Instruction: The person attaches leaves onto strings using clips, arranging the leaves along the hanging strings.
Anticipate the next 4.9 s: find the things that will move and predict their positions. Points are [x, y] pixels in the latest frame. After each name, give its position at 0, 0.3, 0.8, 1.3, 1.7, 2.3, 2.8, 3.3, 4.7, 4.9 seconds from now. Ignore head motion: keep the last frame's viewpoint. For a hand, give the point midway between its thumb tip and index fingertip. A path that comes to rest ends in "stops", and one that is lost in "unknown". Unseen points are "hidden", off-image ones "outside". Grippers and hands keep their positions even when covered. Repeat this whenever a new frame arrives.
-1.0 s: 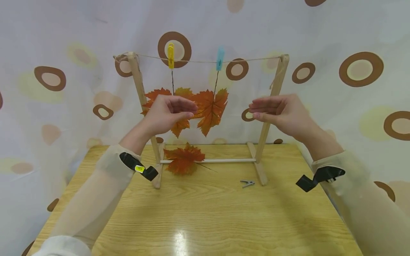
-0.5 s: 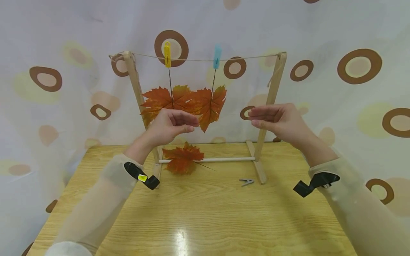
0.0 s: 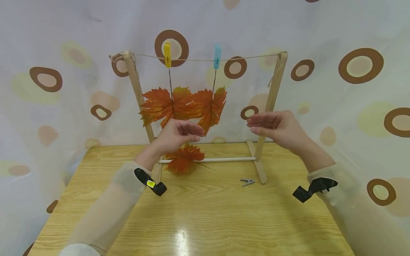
orange artificial maple leaf: [184, 159] [184, 159] [184, 159] [184, 159] [184, 159] [184, 159] [184, 159] [184, 159] [189, 170] [188, 175]
gray clothespin: [247, 182] [247, 182] [247, 182] [247, 182] [247, 182] [247, 182] [247, 182] [247, 182] [248, 164] [250, 158]
left hand: [206, 135] [209, 136] [214, 143] [215, 150] [216, 157] [216, 162] [217, 164] [216, 165] [217, 146] [217, 144]
right hand: [253, 125] [253, 130] [250, 141] [247, 153] [246, 160] [246, 168] [246, 173] [245, 178] [248, 164] [249, 158]

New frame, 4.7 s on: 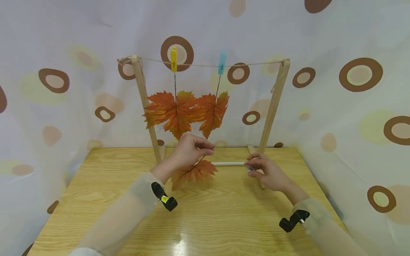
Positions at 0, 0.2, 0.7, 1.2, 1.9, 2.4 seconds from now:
orange artificial maple leaf: [194, 171] [195, 175] [205, 182] [221, 171] [238, 148] [248, 136]
gray clothespin: [250, 168] [252, 162] [257, 145] [266, 126] [278, 93] [277, 73]
left hand: [219, 149] [219, 148] [226, 145] [239, 137] [255, 115] [261, 98]
right hand: [249, 168] [251, 162] [258, 146] [265, 125] [277, 89] [276, 67]

